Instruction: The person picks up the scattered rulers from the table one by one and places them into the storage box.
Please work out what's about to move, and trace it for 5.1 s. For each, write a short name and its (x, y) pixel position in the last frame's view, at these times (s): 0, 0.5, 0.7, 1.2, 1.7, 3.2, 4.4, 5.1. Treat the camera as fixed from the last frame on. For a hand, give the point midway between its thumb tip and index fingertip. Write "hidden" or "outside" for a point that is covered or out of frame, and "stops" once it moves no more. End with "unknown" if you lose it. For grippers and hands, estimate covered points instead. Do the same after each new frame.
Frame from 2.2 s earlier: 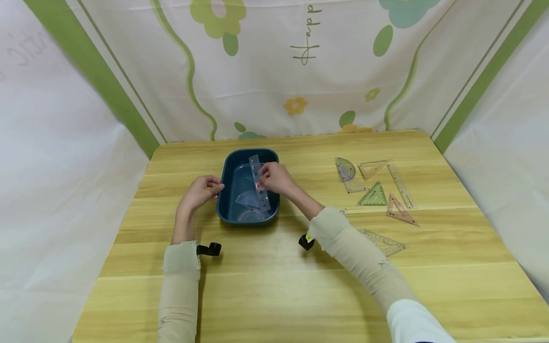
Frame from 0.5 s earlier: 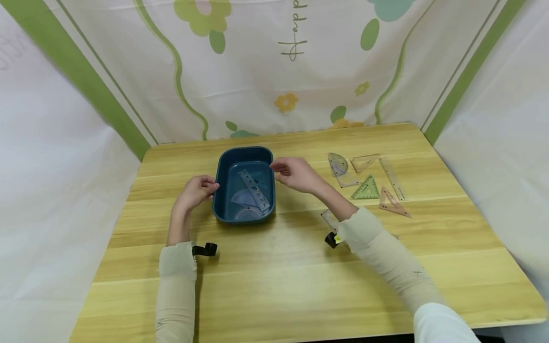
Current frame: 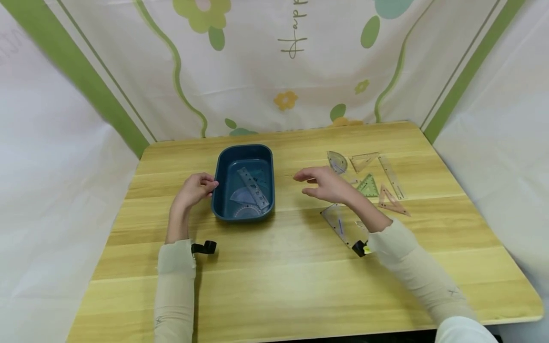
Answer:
lavender long set square: (335, 222) (335, 222) (335, 222) (335, 221) (334, 218) (321, 195) (297, 189) (277, 182)
right hand: (299, 186) (321, 204) (328, 209) (333, 219) (336, 212) (328, 200) (305, 194) (286, 187)

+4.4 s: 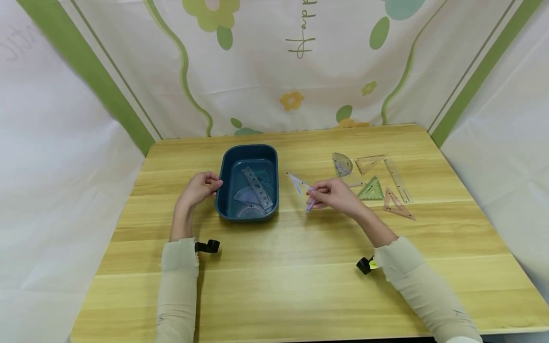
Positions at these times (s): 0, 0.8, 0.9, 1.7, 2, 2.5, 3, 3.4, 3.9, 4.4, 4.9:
lavender long set square: (303, 191) (282, 183) (278, 181) (260, 168) (255, 170) (254, 174) (249, 187) stops
right hand: (309, 195) (291, 188) (288, 186) (263, 168) (257, 167) (257, 166) (262, 170) (279, 175) (306, 186) (331, 195) (353, 209)

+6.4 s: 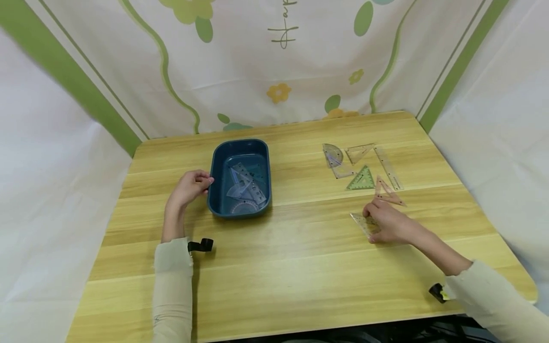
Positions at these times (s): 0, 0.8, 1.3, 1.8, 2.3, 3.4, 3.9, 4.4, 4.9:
clear colorless set square: (368, 225) (366, 217) (359, 211) (352, 206) (342, 202) (318, 196) (303, 195) (290, 190) (265, 186)
right hand: (368, 230) (369, 220) (364, 213) (356, 206) (347, 200) (322, 195) (307, 193) (291, 190) (269, 182)

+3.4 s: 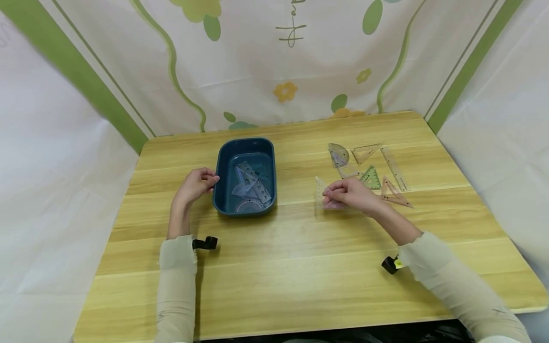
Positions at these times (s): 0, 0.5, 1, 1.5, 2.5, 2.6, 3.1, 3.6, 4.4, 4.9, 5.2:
clear colorless set square: (323, 196) (309, 195) (296, 190) (272, 185) (242, 197) stops
right hand: (327, 195) (312, 193) (297, 189) (274, 181) (240, 193) (239, 194) (252, 183) (308, 182) (384, 187) (391, 197) (390, 193)

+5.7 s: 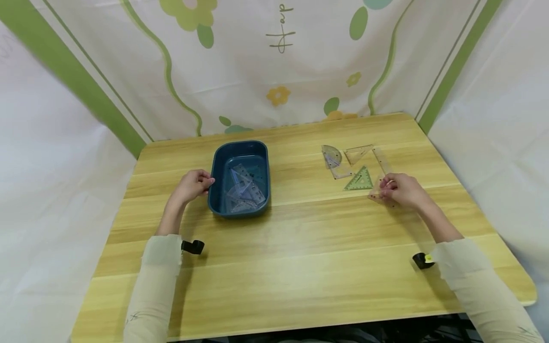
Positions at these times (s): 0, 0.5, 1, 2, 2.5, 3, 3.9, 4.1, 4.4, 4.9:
pink set square: (382, 193) (378, 195) (365, 194) (339, 194) (321, 192) (304, 193) (271, 184) (263, 182) (253, 188) (244, 196)
right hand: (384, 192) (377, 189) (365, 190) (339, 191) (321, 190) (302, 188) (268, 181) (260, 179) (248, 179) (247, 176)

